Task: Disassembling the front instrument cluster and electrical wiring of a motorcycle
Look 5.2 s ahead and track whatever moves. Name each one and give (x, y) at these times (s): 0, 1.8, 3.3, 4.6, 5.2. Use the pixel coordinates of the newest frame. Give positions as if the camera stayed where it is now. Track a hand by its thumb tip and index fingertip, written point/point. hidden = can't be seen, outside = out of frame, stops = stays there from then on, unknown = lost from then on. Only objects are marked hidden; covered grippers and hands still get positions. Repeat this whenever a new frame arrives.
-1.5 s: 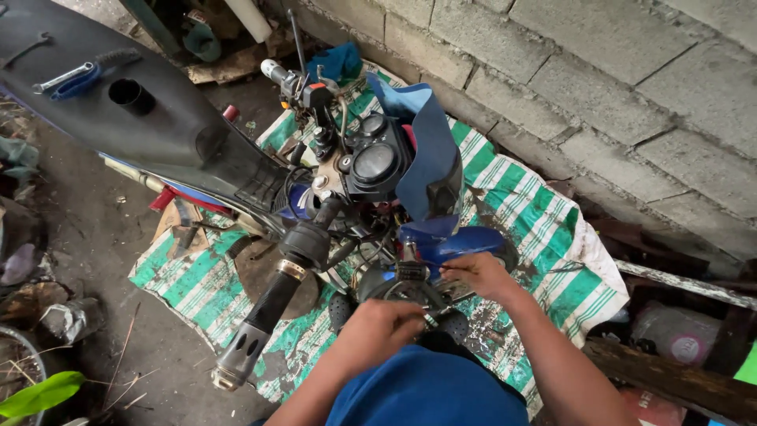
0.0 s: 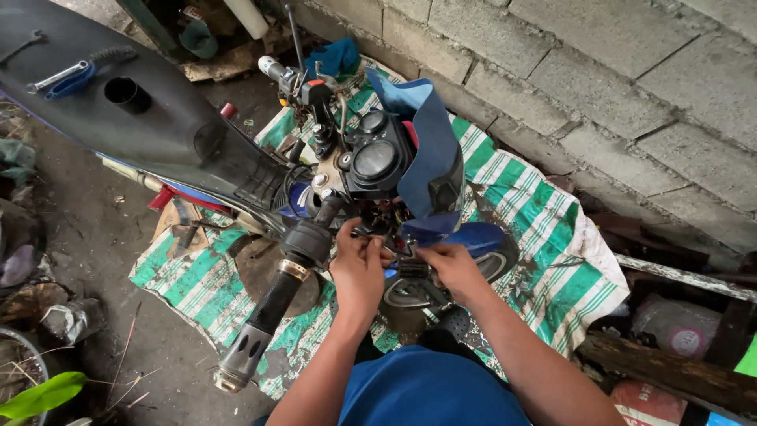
thin black electrical wire: (388, 245) (448, 264) (430, 254) (379, 246) (378, 251)
left hand: (370, 243)/(354, 221) (466, 282)/(464, 255) (410, 289)/(411, 272) (355, 240)/(349, 223) (360, 250)/(352, 238)
right hand: (418, 249)/(418, 257) (472, 270)/(463, 262) (450, 250)/(450, 247) (405, 245)/(410, 255) (403, 245)/(407, 250)

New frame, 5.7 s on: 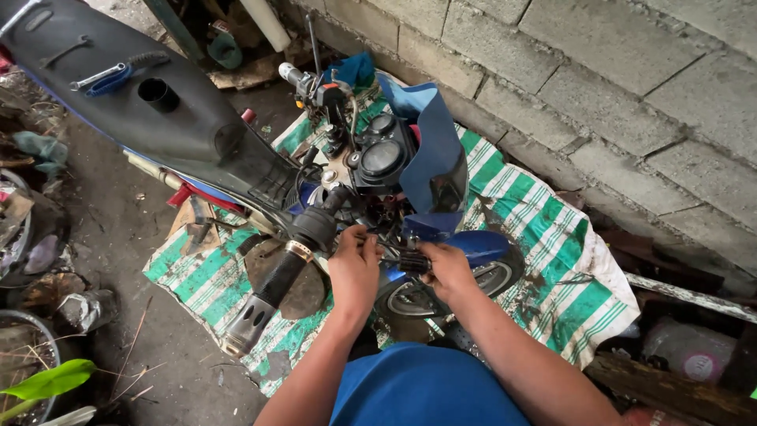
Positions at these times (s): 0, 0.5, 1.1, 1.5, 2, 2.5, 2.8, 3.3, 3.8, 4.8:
thin black electrical wire: (386, 246) (427, 240) (450, 261) (435, 286) (387, 257) (387, 257) (420, 269) (432, 259) (405, 243) (396, 242)
left hand: (366, 241)/(362, 230) (427, 249)/(420, 218) (466, 284)/(466, 258) (430, 311)/(433, 293) (410, 270)/(410, 252) (416, 242)/(420, 242) (417, 243)/(423, 243) (404, 295)/(406, 284) (408, 267)/(403, 232) (391, 233)/(376, 227)
right hand: (414, 243)/(418, 252) (426, 244)/(424, 245) (461, 262)/(452, 252) (445, 265)/(439, 261) (428, 269)/(424, 263) (456, 270)/(457, 273) (476, 298)/(473, 292) (460, 264)/(457, 249) (414, 260)/(405, 229) (418, 241)/(424, 247)

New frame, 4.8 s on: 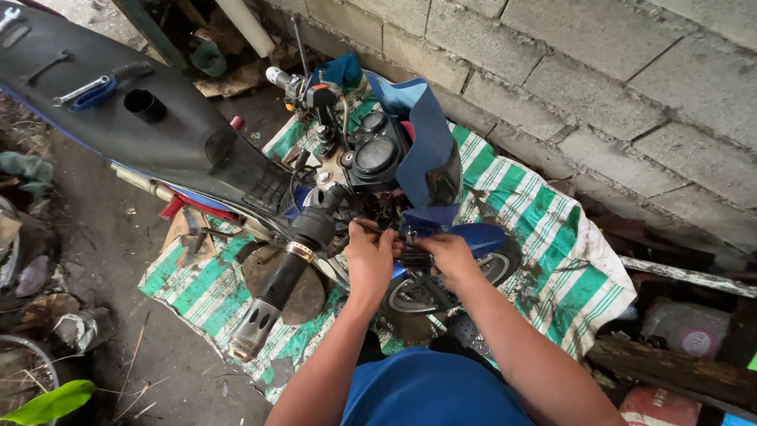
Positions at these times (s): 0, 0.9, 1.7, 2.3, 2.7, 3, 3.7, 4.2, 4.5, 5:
thin black electrical wire: (393, 239) (442, 232) (410, 273) (387, 255) (434, 251) (427, 242) (399, 239) (388, 249) stops
left hand: (387, 230)/(372, 225) (440, 238)/(438, 225) (406, 273)/(412, 272) (402, 250)/(407, 247) (415, 292)/(414, 286) (437, 254)/(435, 222) (376, 239)/(373, 236) (368, 246)/(363, 240) (370, 238)/(365, 230) (367, 241)/(361, 231)
right hand: (414, 237)/(420, 243) (438, 257)/(433, 241) (441, 256)/(432, 259) (432, 257)/(427, 255) (466, 252)/(454, 240) (432, 248)/(421, 239) (419, 235)/(424, 243) (413, 238)/(416, 243) (417, 236)/(422, 243) (412, 239)/(415, 246)

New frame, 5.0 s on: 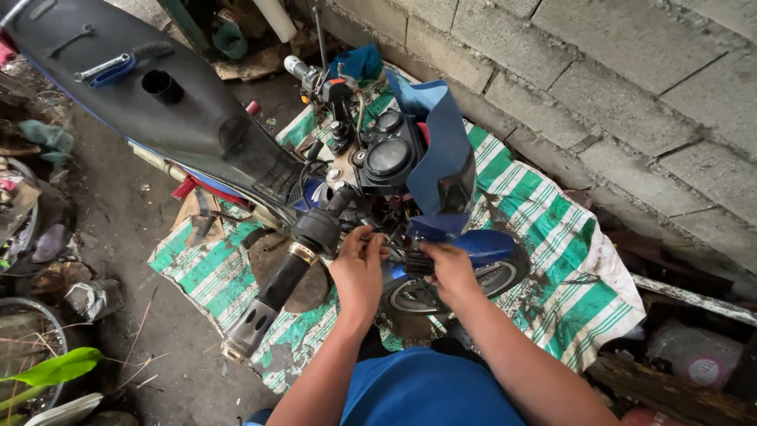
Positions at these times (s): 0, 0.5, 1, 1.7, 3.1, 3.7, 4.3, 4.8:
thin black electrical wire: (395, 246) (426, 238) (453, 257) (430, 280) (421, 243) (402, 237) (393, 240) (393, 242)
left hand: (370, 240)/(366, 228) (431, 245)/(419, 215) (478, 279)/(475, 255) (447, 311)/(441, 309) (396, 286)/(398, 272) (374, 234)/(371, 232) stops
right hand: (417, 240)/(420, 247) (426, 250)/(424, 250) (474, 281)/(461, 267) (428, 273)/(425, 266) (439, 239)/(445, 225) (430, 235)/(430, 235) (409, 238)/(414, 248) (410, 237)/(417, 245)

